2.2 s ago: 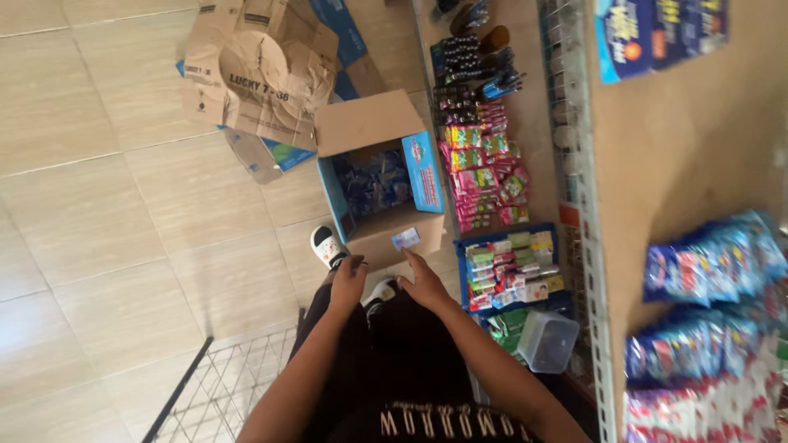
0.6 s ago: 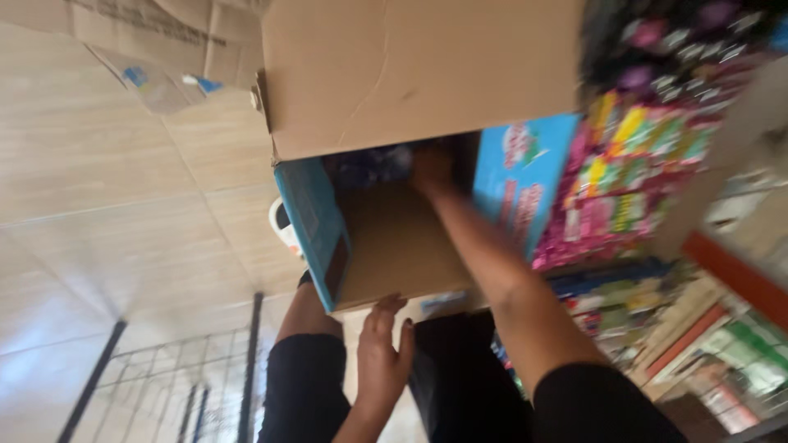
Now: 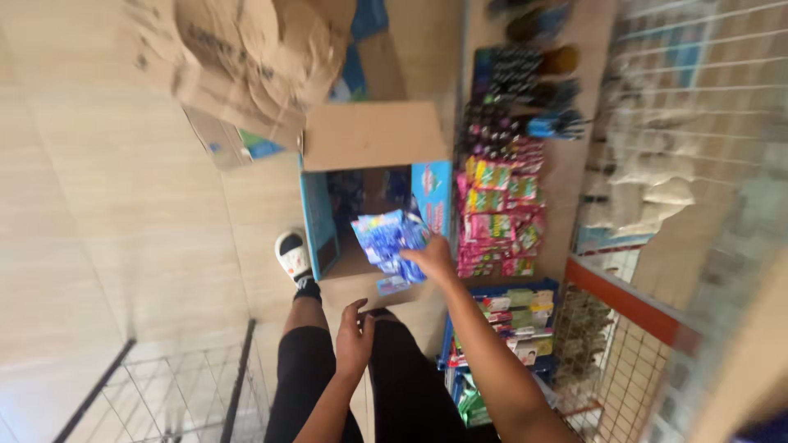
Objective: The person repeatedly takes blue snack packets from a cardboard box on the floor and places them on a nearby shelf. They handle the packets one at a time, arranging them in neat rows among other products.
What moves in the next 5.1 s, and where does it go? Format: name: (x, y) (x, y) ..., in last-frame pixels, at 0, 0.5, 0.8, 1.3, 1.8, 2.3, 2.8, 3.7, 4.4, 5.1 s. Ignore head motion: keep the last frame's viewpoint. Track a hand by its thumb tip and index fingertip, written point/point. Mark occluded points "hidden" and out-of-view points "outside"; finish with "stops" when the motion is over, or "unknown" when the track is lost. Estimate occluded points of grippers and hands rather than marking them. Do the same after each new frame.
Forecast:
bunch of blue Wings packets: (392, 242) (415, 345) (604, 298) (724, 279) stops
blue Wings packet: hidden hidden hidden outside outside outside outside outside outside (785, 429)
left hand: (370, 317)/(363, 301) (380, 344)/(383, 321) (436, 370)/(441, 348) (437, 391)/(444, 379) outside/(578, 430) outside outside outside outside outside
right hand: (403, 254)/(411, 240) (436, 377)/(457, 342) (625, 333)/(623, 335) (769, 318)/outside outside outside outside outside outside (723, 436)/outside

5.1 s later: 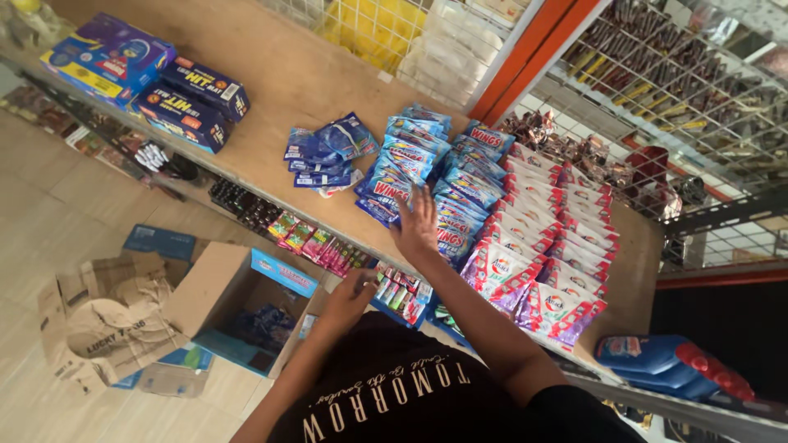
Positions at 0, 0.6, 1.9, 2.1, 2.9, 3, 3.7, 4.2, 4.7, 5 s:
bunch of blue Wings packets: (321, 156) (321, 156) (321, 156) (321, 156) (321, 156) (321, 156) (321, 156) (303, 161) (319, 133) (328, 211)
blue Wings packet: (387, 196) (371, 191) (370, 193) hidden hidden hidden hidden hidden hidden hidden
blue Wings packet: (348, 137) (348, 137) (325, 134) (311, 189) (373, 182) (369, 177) (361, 184) stops
left hand: (373, 286)/(374, 275) (372, 288)/(371, 278) (309, 308)/(310, 296) (302, 296)/(285, 274) (322, 279)/(323, 266) (322, 280)/(323, 268) (307, 278)/(313, 268) (280, 288)/(286, 278) (268, 292)/(274, 280) (288, 288)/(282, 262)
right hand: (391, 225)/(397, 194) (378, 212)/(357, 190) (337, 161)/(336, 142) (330, 198)/(326, 188) (384, 180)/(388, 164) (382, 170)/(385, 149) (364, 191)/(362, 164) (298, 198)/(298, 164) (329, 134)/(334, 130) (353, 248)/(358, 214)

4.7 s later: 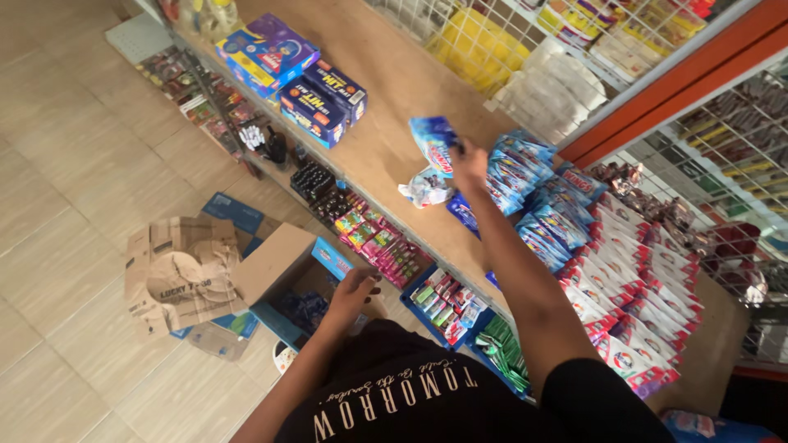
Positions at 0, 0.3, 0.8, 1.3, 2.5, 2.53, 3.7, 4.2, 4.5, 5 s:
bunch of blue Wings packets: (436, 144) (433, 217) (485, 281) (496, 287) (437, 284) (437, 285) (435, 293) (438, 290) (452, 286) (420, 268)
blue Wings packet: hidden hidden hidden hidden hidden hidden hidden hidden (450, 274) (474, 232)
left hand: (371, 281)/(376, 271) (398, 282)/(392, 256) (460, 280)/(462, 272) (464, 290)/(468, 269) (423, 282)/(425, 271) (423, 282)/(426, 272) (419, 289)/(419, 279) (425, 289)/(425, 281) (433, 282)/(434, 273) (398, 268)/(401, 259)
right hand: (452, 147)/(456, 144) (452, 258)/(464, 227) (505, 288)/(513, 261) (507, 287)/(513, 273) (480, 236)/(498, 210) (477, 236)/(492, 210) (465, 232)/(476, 203) (463, 274)/(477, 239) (471, 285)/(472, 263) (487, 237)/(496, 230)

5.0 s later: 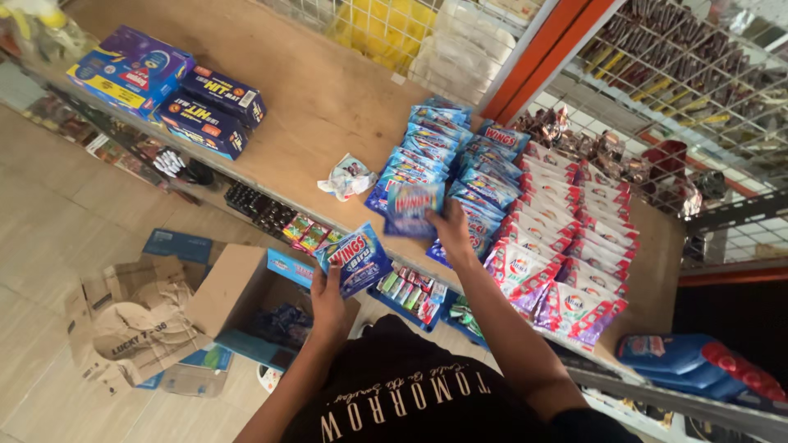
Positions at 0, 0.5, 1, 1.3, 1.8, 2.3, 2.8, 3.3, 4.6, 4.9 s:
bunch of blue Wings packets: (355, 260) (338, 258) (312, 264) (323, 273) (336, 310) (290, 387) (360, 409) outside (484, 390) (447, 353)
blue Wings packet: (412, 208) (402, 197) (406, 194) (398, 200) stops
left hand: (336, 265)/(339, 255) (316, 263)/(322, 253) (287, 268)/(296, 259) (299, 268)/(309, 257) (320, 302)/(329, 296) (287, 371)/(296, 366) (354, 394)/(360, 384) outside (463, 381)/(463, 376) (429, 351)/(433, 346)
right hand: (426, 210)/(434, 201) (395, 222)/(390, 203) (386, 223)/(393, 202) (348, 259)/(354, 239) (352, 318)/(356, 301) (297, 397)/(308, 382) (371, 440)/(380, 422) outside (497, 397)/(497, 385) (454, 371)/(453, 355)

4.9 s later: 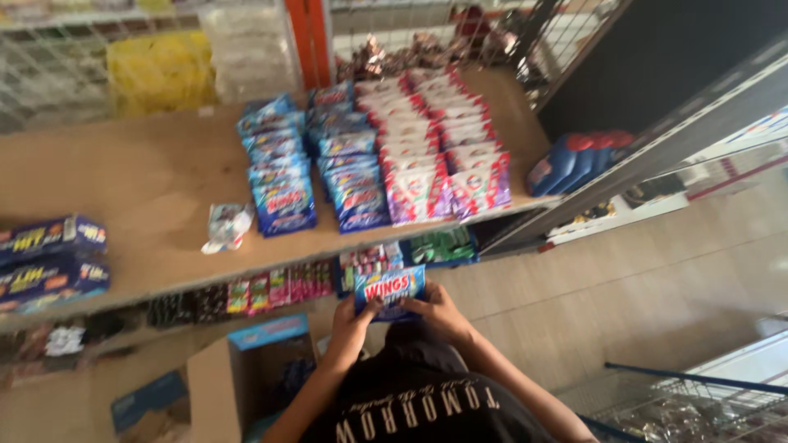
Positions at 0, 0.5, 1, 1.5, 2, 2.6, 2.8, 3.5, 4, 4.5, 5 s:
bunch of blue Wings packets: (390, 293) (323, 237) (290, 207) stops
crumpled white wrapper: (228, 226) (228, 226) (228, 226) (228, 226) (240, 213) (355, 294) (361, 283) (366, 283) (373, 303) (364, 297) (364, 295)
left hand: (378, 301)/(381, 296) (323, 301)/(313, 287) (314, 307)/(309, 294) (263, 255)/(245, 240) (237, 231)/(231, 229) (329, 300)/(325, 288) (352, 300)/(353, 291) (356, 299)/(357, 292) (362, 306)/(360, 297) (355, 305)/(349, 294) (354, 302)/(349, 298)
right hand: (403, 301)/(396, 290) (336, 241)/(335, 239) (287, 248)/(286, 219) (315, 259)/(309, 232) (380, 294)/(376, 273) (366, 296)/(360, 282) (374, 291)/(368, 274) (379, 297)/(376, 282) (383, 304)/(383, 293) (381, 308)/(377, 297) (379, 310)/(374, 297)

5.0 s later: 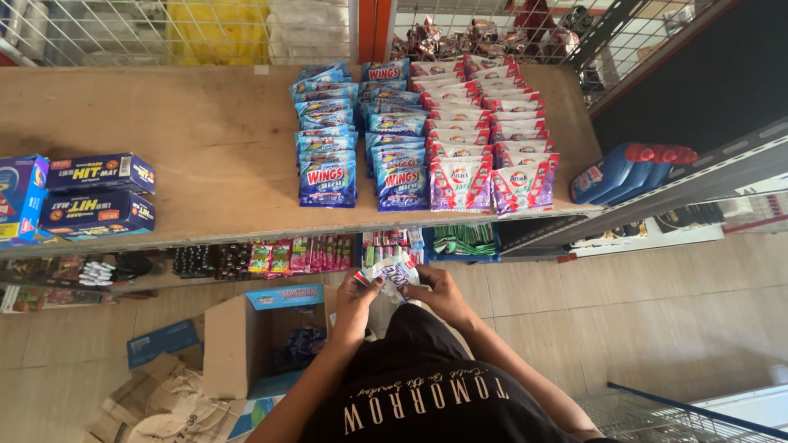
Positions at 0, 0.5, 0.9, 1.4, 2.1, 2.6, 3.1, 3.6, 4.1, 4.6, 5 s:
crumpled white wrapper: (390, 274) (397, 276) (410, 281) (408, 280) (406, 287) (406, 290) (406, 289) (407, 292) (411, 290) (413, 281) (409, 280)
left hand: (379, 281)/(375, 275) (388, 281)/(385, 272) (400, 290)/(401, 284) (398, 288)/(400, 280) (398, 290)/(400, 284) (397, 293)/(399, 284) (399, 292)/(400, 284) (398, 295)/(400, 285) (401, 293)/(402, 283) (389, 284)/(392, 279) (386, 280)/(388, 280)
right hand: (405, 291)/(401, 278) (411, 289)/(412, 275) (422, 287)/(420, 279) (416, 286)/(414, 273) (412, 294)/(408, 284) (411, 296)/(411, 286) (413, 294)/(412, 284) (413, 298)/(414, 290) (417, 296)/(415, 286) (417, 287)/(416, 278) (415, 284)/(414, 276)

